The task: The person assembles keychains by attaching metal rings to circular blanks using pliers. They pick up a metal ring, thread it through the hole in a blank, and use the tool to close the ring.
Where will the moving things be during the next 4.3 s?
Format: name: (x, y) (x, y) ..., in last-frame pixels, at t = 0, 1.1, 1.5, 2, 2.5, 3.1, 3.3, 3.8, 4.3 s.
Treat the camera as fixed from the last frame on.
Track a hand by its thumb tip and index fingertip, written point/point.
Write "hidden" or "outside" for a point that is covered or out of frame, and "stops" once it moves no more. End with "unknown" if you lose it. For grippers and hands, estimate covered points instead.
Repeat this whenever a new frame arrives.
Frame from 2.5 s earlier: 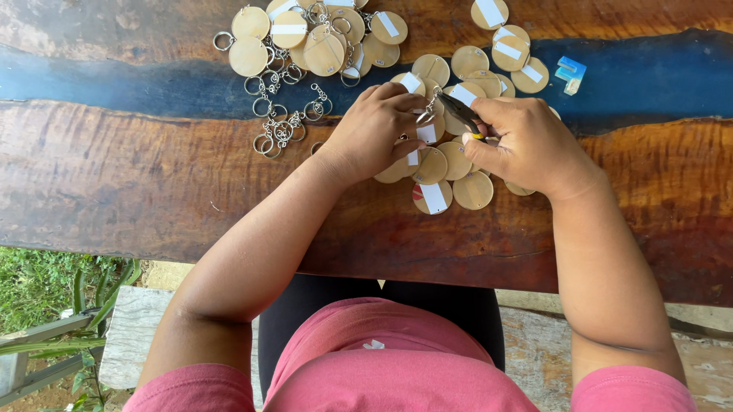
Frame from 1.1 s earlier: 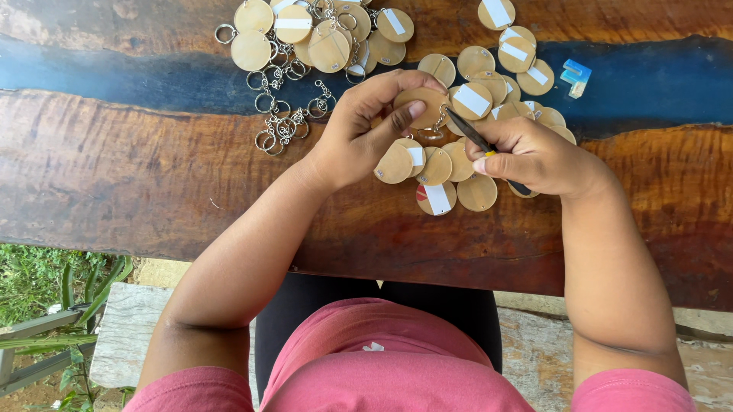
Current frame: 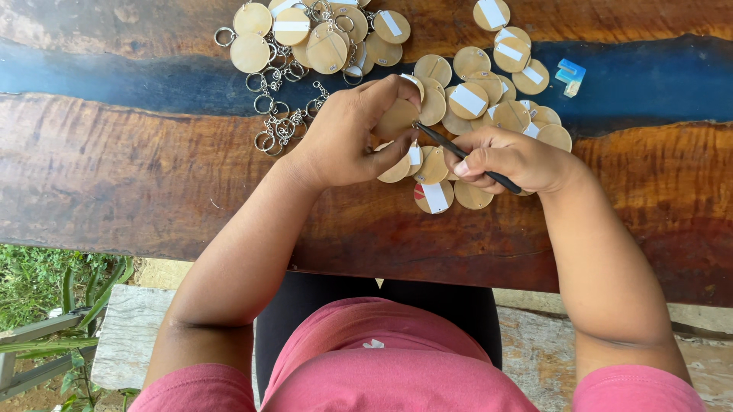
round tan blank with white label: (396, 119) (395, 101) (393, 101) (394, 109) (399, 100) (396, 106) (394, 106) (391, 100) hidden
left hand: (409, 138)/(411, 106) (414, 109)/(410, 91) (412, 110)/(405, 94) (417, 124)/(416, 101) (401, 102)/(410, 81) (396, 102)/(416, 93) (394, 104)/(414, 95) (391, 100)/(407, 84) (387, 121)/(395, 115)
right hand: (460, 168)/(464, 178) (463, 152)/(445, 141) (470, 145)/(457, 157) (463, 178)/(460, 172) (453, 174)/(460, 172) (465, 181)/(460, 179) (465, 182)/(461, 179) (455, 171)/(454, 173) (453, 164)/(458, 161)

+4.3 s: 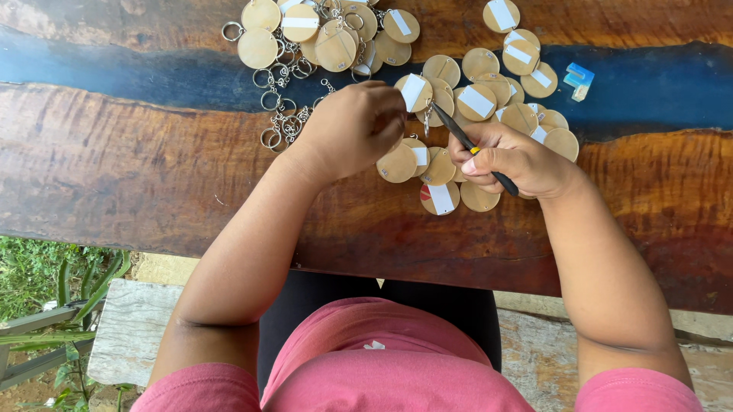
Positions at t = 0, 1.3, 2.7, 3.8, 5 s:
black and yellow pliers: (472, 149) (454, 149) (484, 142) (481, 133) (471, 156)
round tan blank with white label: hidden hidden (383, 131) (398, 118) (403, 116)
metal key ring with chain: (426, 119) (413, 133) (458, 118) (445, 110) (420, 142)
left hand: (397, 120)/(405, 115) (412, 123)/(397, 148) (440, 126)/(453, 126) (404, 142)/(407, 97) (401, 119)/(420, 111)
right hand: (462, 166)/(467, 163) (438, 156)/(465, 153) (467, 154)/(475, 153) (468, 148)/(479, 146) (467, 173)/(468, 172)

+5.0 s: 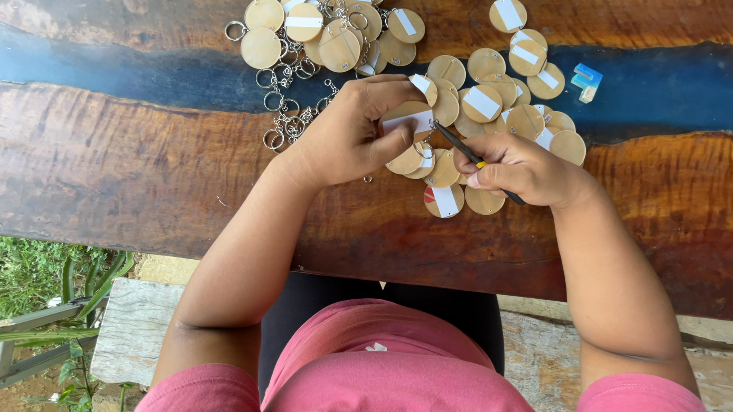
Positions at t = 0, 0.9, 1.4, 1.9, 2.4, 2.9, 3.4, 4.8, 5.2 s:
black and yellow pliers: (476, 161) (469, 162) (463, 146) (443, 160) (494, 131) (496, 134) (501, 137) (474, 137) (493, 129)
round tan blank with white label: (408, 121) (403, 125) (420, 104) (399, 84) (432, 119) (436, 121) (435, 123) (417, 106) (427, 119)
metal key ring with chain: (425, 147) (423, 138) (439, 104) (426, 100) (454, 127) (456, 130) (455, 134) (440, 116) (449, 127)
left hand: (407, 124)/(426, 116) (419, 122)/(424, 120) (434, 105)/(436, 90) (422, 85)/(424, 76) (446, 121)/(453, 114) (451, 126)/(454, 116) (451, 134)/(457, 119) (441, 106)/(436, 101) (447, 118)/(443, 114)
right hand: (473, 178)/(473, 178) (466, 177)/(465, 176) (450, 159)/(458, 165) (453, 158)/(436, 152) (453, 125)/(464, 112) (461, 129)/(466, 123) (458, 130)/(469, 126) (462, 145)/(468, 132) (455, 130)/(463, 121)

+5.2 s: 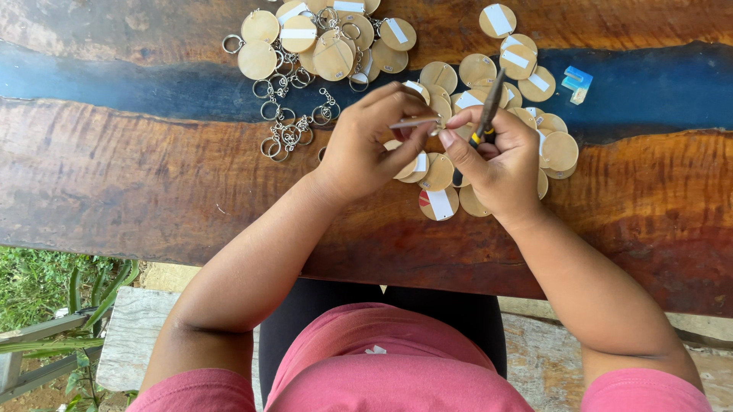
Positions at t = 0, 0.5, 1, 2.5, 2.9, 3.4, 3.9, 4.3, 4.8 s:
black and yellow pliers: (480, 130) (485, 127) (480, 139) (443, 161) (446, 159) (449, 161) (448, 155) stops
round tan blank with white label: (413, 122) (422, 128) (424, 135) (403, 114) stops
metal key ring with chain: (436, 130) (441, 140) (444, 143) (426, 124) (427, 120) (429, 111) (426, 128) stops
left hand: (433, 122)/(428, 118) (438, 136)/(435, 121) (444, 140)/(439, 121) (427, 115)/(428, 104) (426, 112)/(426, 96) (422, 112)/(423, 98) (429, 118)/(432, 108) stops
right hand: (443, 132)/(451, 124) (447, 126)/(451, 122) (446, 138)/(454, 134) (429, 176)/(431, 142) (432, 173)/(431, 150) (455, 174)/(452, 140) (432, 175)/(451, 141) (434, 173)/(454, 140) (433, 167)/(447, 144)

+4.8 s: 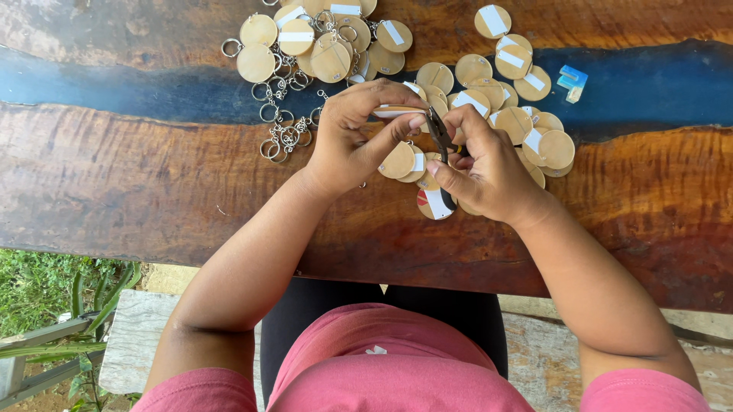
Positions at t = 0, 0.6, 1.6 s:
black and yellow pliers: (443, 151) (579, 47) (587, 40)
round tan blank with white label: (399, 111) (330, 54) (303, 30)
metal key ring with chain: (421, 126) (345, 35) (317, 64)
left hand: (424, 116)/(425, 103) (331, 47)/(310, 79) (324, 116)/(328, 118)
right hand: (430, 166)/(444, 143) (596, 34)/(587, 51) (605, 32)/(593, 52)

